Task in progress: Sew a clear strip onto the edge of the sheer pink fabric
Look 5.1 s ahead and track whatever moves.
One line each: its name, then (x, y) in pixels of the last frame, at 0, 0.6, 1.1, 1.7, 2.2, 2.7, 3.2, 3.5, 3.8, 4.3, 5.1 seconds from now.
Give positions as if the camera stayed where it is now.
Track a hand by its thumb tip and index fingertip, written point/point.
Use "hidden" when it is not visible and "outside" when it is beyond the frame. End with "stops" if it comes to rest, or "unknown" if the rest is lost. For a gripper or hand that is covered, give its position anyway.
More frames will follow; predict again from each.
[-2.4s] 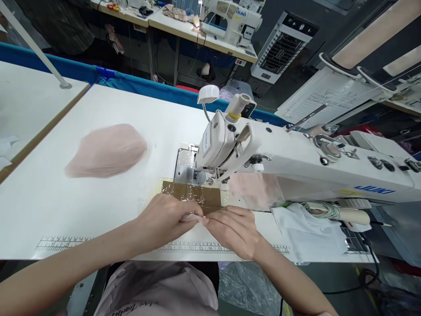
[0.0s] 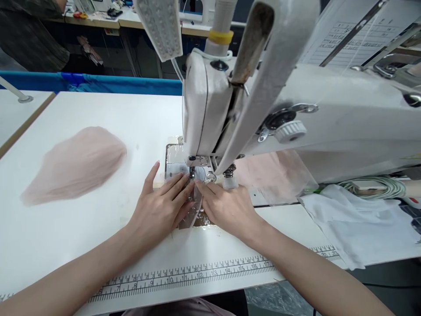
sheer pink fabric piece with clear strip: (193, 202) (191, 205) (184, 201) (190, 197) (192, 189) (193, 209) (193, 203) (190, 193) (189, 193) (190, 195) (190, 185)
left hand: (192, 198)/(200, 182) (193, 201)/(197, 184) (173, 225)/(181, 226) (191, 205)/(195, 193) (199, 192)/(178, 206) (188, 211)/(199, 200) (188, 207)/(199, 194) (188, 195)/(197, 184) (187, 199)/(196, 188) (184, 201)/(194, 190) (182, 192)/(194, 183)
right hand: (210, 194)/(197, 179) (210, 194)/(199, 185) (209, 202)/(212, 211) (208, 194)/(203, 195) (210, 188)/(206, 188) (208, 203)/(202, 205) (208, 200)/(202, 203) (207, 190)/(200, 191) (205, 191)/(197, 188) (201, 198)/(196, 188) (201, 193)/(196, 182)

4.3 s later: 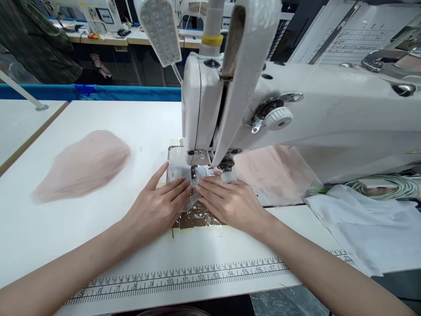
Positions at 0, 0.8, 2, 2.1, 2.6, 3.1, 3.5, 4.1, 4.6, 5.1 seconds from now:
sheer pink fabric piece with clear strip: (191, 193) (191, 184) (194, 192) (194, 191) (197, 186) (199, 188) (201, 191) (197, 183) stops
left hand: (185, 199)/(196, 188) (184, 190)/(196, 182) (176, 186)/(191, 183) (178, 187)/(193, 184) (180, 193)/(195, 185) stops
right hand: (202, 197)/(197, 187) (202, 191)/(197, 182) (200, 196)/(202, 198) (202, 190)/(204, 186) (201, 186)/(203, 181) (203, 186)/(202, 179) (195, 203)/(199, 186) (204, 194)/(199, 197) (205, 193)/(199, 197) (206, 189)/(198, 192)

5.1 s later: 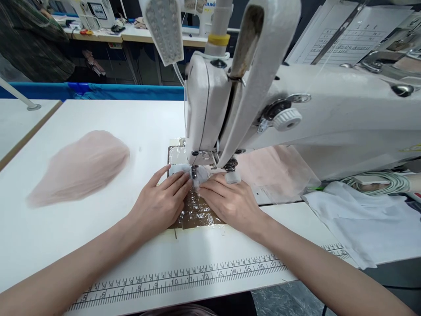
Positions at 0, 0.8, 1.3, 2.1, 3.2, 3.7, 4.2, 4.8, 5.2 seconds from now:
sheer pink fabric piece with clear strip: (197, 181) (194, 177) (192, 175) (197, 179) (183, 266) (174, 259) (184, 263) (181, 264) (185, 263)
left hand: (182, 193)/(194, 181) (184, 190)/(193, 178) (182, 185)/(190, 171) (191, 197)/(197, 179) (206, 240)/(200, 232) (215, 244)/(208, 232) (217, 241)/(209, 234) (215, 244)/(207, 232) (213, 242)/(207, 229)
right hand: (208, 189)/(200, 192) (201, 197)/(198, 189) (201, 191)/(197, 184) (207, 191)/(198, 185) (210, 257)/(212, 221) (303, 229)/(287, 215) (312, 192)/(317, 182) (327, 192)/(320, 185) (394, 204)/(378, 207)

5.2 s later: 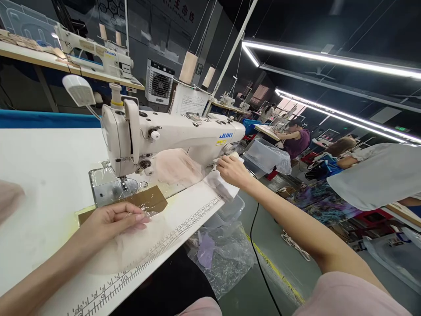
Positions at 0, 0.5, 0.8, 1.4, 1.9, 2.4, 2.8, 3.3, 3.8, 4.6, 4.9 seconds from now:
green thread snips: hidden (228, 183) (222, 180) (148, 207) (142, 215) (143, 215) (143, 215) (141, 215) (140, 214) (137, 215) (136, 215)
right hand: (220, 168)/(220, 172) (230, 183)/(222, 178) (226, 181)/(215, 174) (160, 208)/(150, 205) (150, 218)/(142, 212) (150, 217)/(141, 214) (148, 218)/(139, 215) (148, 216)/(139, 216) (148, 215)/(140, 210) (144, 215)/(138, 211) (143, 215)/(139, 211)

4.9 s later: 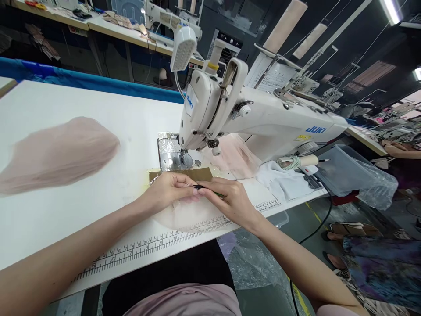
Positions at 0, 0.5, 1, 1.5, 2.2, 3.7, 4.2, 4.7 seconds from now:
sheer pink fabric piece with clear strip: (186, 211) (187, 210) (186, 207) (187, 205) (188, 202) (150, 203) (157, 233) (102, 249)
green thread snips: (209, 190) (212, 186) (220, 187) (238, 179) (267, 182) (290, 213) stops
left hand: (203, 190)/(200, 190) (203, 188)/(201, 189) (201, 184)/(199, 185) (200, 183)/(198, 185) (198, 178)/(200, 181) (137, 186)/(143, 181) (154, 240)/(162, 200) (109, 229)/(116, 208)
right hand: (202, 190)/(195, 184) (202, 187)/(196, 184) (204, 186)/(209, 193) (227, 179)/(223, 177) (261, 183)/(256, 174) (171, 195)/(171, 195) (152, 200)/(137, 216) (108, 248)/(110, 199)

